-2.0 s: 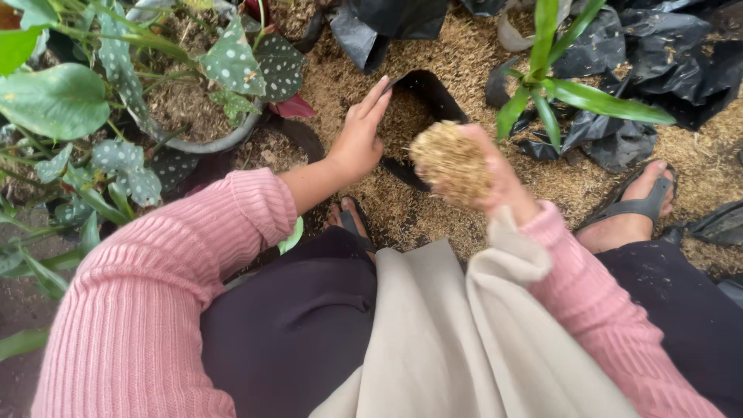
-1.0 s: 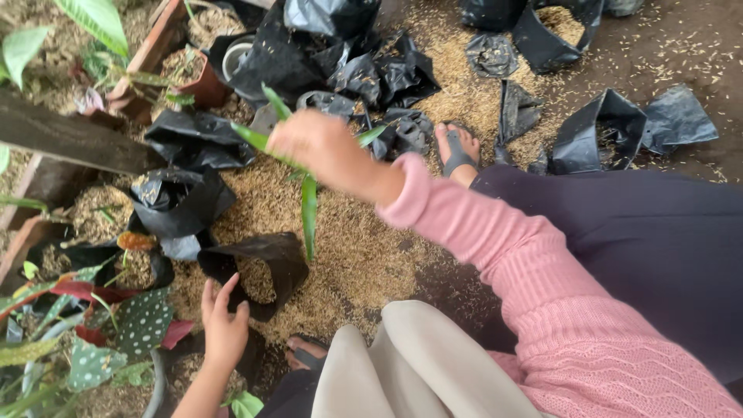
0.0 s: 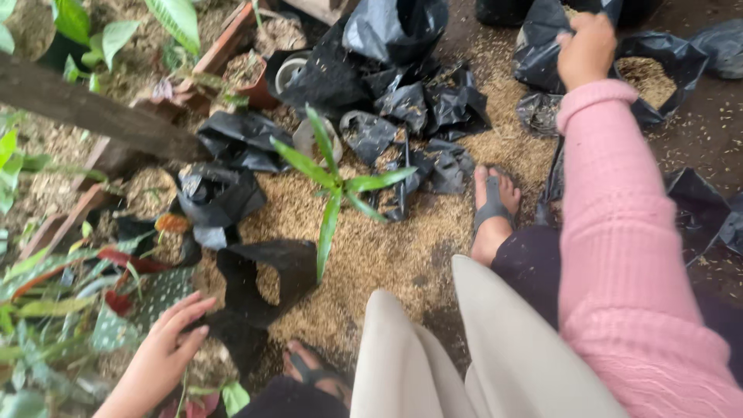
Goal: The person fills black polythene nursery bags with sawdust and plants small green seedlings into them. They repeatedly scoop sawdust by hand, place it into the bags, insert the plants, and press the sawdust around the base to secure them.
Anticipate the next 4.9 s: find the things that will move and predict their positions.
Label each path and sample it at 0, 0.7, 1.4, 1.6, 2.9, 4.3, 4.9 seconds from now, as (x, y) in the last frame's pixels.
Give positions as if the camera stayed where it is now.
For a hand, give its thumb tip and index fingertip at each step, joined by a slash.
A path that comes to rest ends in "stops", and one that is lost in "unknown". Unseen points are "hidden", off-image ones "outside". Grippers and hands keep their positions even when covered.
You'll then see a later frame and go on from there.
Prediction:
glossy black bag of sawdust: (555, 44) (426, 282) (385, 293) (388, 290) (378, 283) hidden hidden
left hand: (202, 335)/(209, 308) (223, 382)/(235, 352) (393, 323)/(390, 325) (390, 322)/(385, 320) (293, 291)/(298, 280) (251, 289)/(251, 278) (252, 288)/(252, 279)
right hand: (560, 43)/(570, 28) (440, 271)/(438, 256) (396, 321)/(402, 312) (402, 322)/(405, 310) (401, 231)/(396, 221) (379, 265)/(373, 244) (382, 271)/(382, 255)

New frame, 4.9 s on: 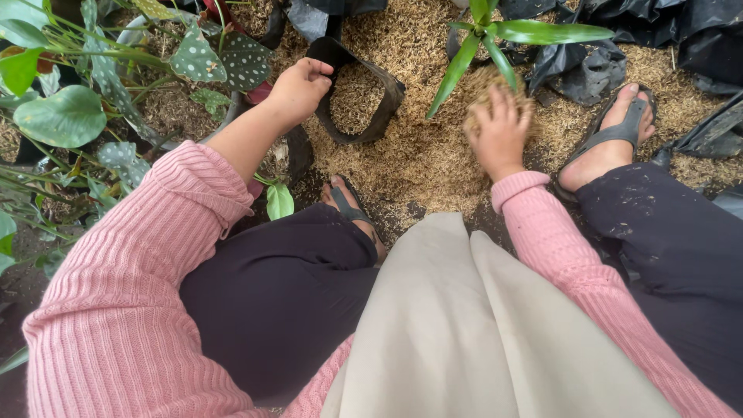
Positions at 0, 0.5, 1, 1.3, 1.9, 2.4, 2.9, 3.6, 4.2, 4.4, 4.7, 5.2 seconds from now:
open black polythene nursery bag: (355, 92) (356, 92) (352, 88) (353, 89) (352, 95) (343, 100) (350, 82) (348, 97) (345, 97) (337, 102) (345, 102) (347, 92)
left hand: (328, 83)/(328, 73) (329, 84)/(330, 76) (322, 84)/(324, 73) (312, 90)/(320, 77) (310, 104)/(318, 89) (314, 113)/(321, 100) (335, 96)/(302, 74) (327, 115)/(308, 91) (331, 123)/(312, 99) (330, 126)/(311, 102) (328, 128)/(311, 102) (315, 124)/(296, 100)
right hand: (465, 131)/(472, 113) (429, 185)/(431, 157) (432, 163)/(429, 153) (396, 137)/(397, 123) (412, 163)/(413, 132) (400, 141)/(409, 115) (392, 189)/(379, 156) (401, 171)/(397, 145) (411, 94)/(400, 85) (373, 75)/(361, 76) (350, 86)/(345, 86) (411, 119)/(400, 105)

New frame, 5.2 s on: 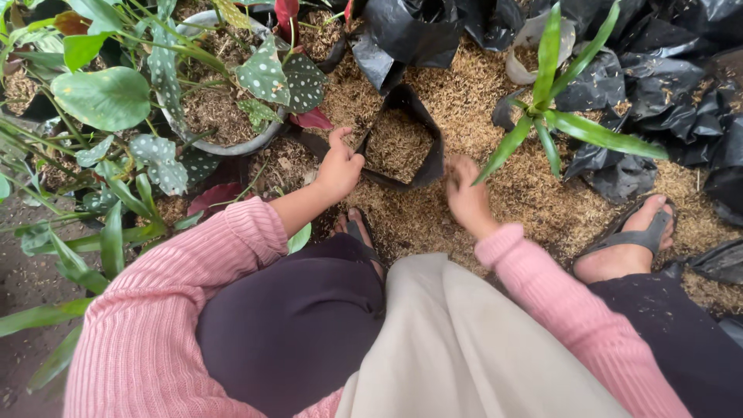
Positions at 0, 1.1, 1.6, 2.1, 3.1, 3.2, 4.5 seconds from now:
open black polythene nursery bag: (402, 139) (379, 154) (379, 160) (378, 158) (394, 154) (401, 145) (409, 148)
left hand: (357, 158)/(344, 129) (338, 172)/(330, 150) (340, 172)/(332, 150) (346, 172)/(338, 150) (353, 170)/(345, 143) (361, 172)/(350, 143) (368, 183)/(367, 158)
right hand: (452, 177)/(445, 161) (414, 181)/(412, 138) (427, 189)/(427, 175) (435, 141)/(423, 137) (437, 138)/(431, 134) (445, 129)/(439, 124) (413, 239)/(409, 222)

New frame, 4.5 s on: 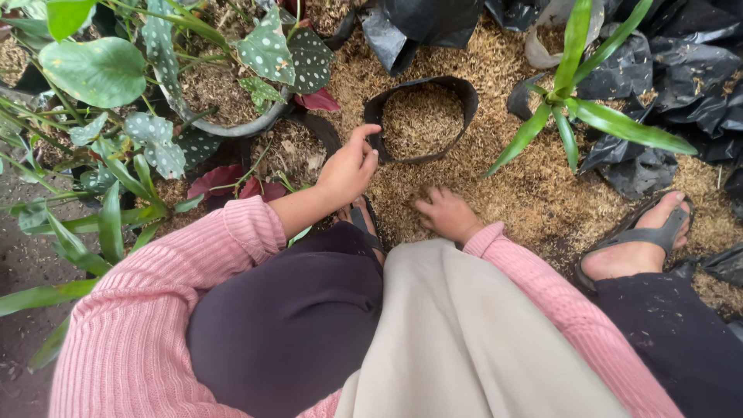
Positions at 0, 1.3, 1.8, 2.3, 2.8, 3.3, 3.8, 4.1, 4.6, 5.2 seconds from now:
open black polythene nursery bag: (420, 118) (414, 111) (415, 114) (416, 112) (409, 106) (396, 140) (416, 142) (413, 144) (411, 142) (405, 141)
left hand: (375, 155)/(375, 129) (383, 167)/(392, 149) (386, 166)/(394, 154) (383, 164)/(390, 151) (382, 165)/(385, 154) (394, 195)/(393, 189) (399, 193)/(403, 177) (400, 193)/(404, 180) (394, 190)/(398, 179) (371, 151)/(383, 133)
right hand: (418, 216)/(415, 198) (476, 226)/(476, 196) (466, 202)/(460, 181) (471, 175)/(469, 171) (421, 93)/(418, 92) (412, 160)/(404, 144) (521, 217)/(530, 204) (550, 177)/(562, 168) (472, 241)/(472, 222) (450, 115)/(450, 95)

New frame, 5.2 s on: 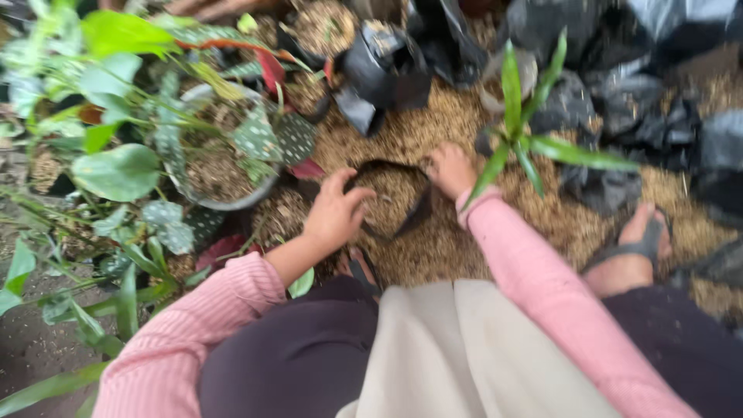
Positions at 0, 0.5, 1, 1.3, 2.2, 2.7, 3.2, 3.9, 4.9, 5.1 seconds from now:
open black polythene nursery bag: (390, 197) (386, 191) (382, 192) (376, 196) (399, 215) (396, 226) (395, 224) (392, 228) (395, 227) (401, 224)
left hand: (363, 210)/(370, 193) (354, 191)/(369, 179) (348, 198)/(358, 166) (347, 204)/(359, 171) (370, 259)/(377, 215) (366, 262)/(377, 220) (370, 252)/(381, 222) (375, 255)/(386, 218) (376, 251)/(389, 222) (375, 241)/(391, 222)
right hand: (431, 170)/(428, 153) (440, 195)/(435, 182) (385, 178)/(383, 165) (385, 185)/(382, 167) (395, 169)/(390, 158) (375, 164)/(342, 159) (341, 147)/(325, 138) (324, 149)/(324, 144) (359, 174)/(346, 154) (365, 162)/(362, 155)

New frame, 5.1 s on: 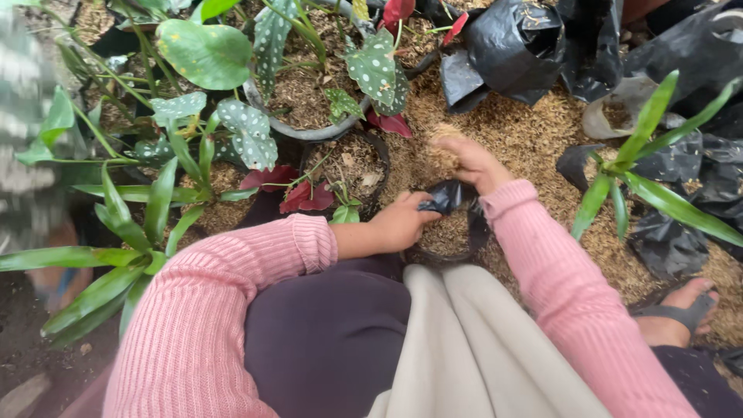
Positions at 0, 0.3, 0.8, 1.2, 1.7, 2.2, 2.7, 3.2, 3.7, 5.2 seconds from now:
open black polythene nursery bag: (449, 223) (452, 223) (458, 220) (472, 195) (469, 198) (483, 199) (462, 198) (453, 196) (455, 192) (453, 200)
crumpled black polythene bag: (514, 49) (514, 49) (514, 49) (514, 49) (514, 49) (514, 49) (514, 49) (558, 16) (540, 38) (540, 38)
small folded black polythene bag: (462, 81) (462, 81) (462, 81) (462, 81) (462, 81) (462, 81) (462, 81) (462, 81) (474, 37) hidden
left hand: (416, 230)/(439, 217) (415, 220)/(437, 197) (412, 220)/(435, 193) (431, 206)/(454, 175) (427, 206)/(445, 171) (443, 214)/(449, 175) (427, 211)/(433, 167) (415, 213)/(433, 175) (416, 211)/(439, 179) (419, 214)/(440, 188)
right hand: (434, 146)/(430, 137) (451, 200)/(440, 185) (469, 242)/(477, 204) (474, 224)/(484, 177) (507, 186)/(508, 180) (531, 190)/(525, 182) (509, 182)/(507, 176) (563, 38)/(593, 5) (481, 91)/(450, 80) (530, 177)/(527, 161)

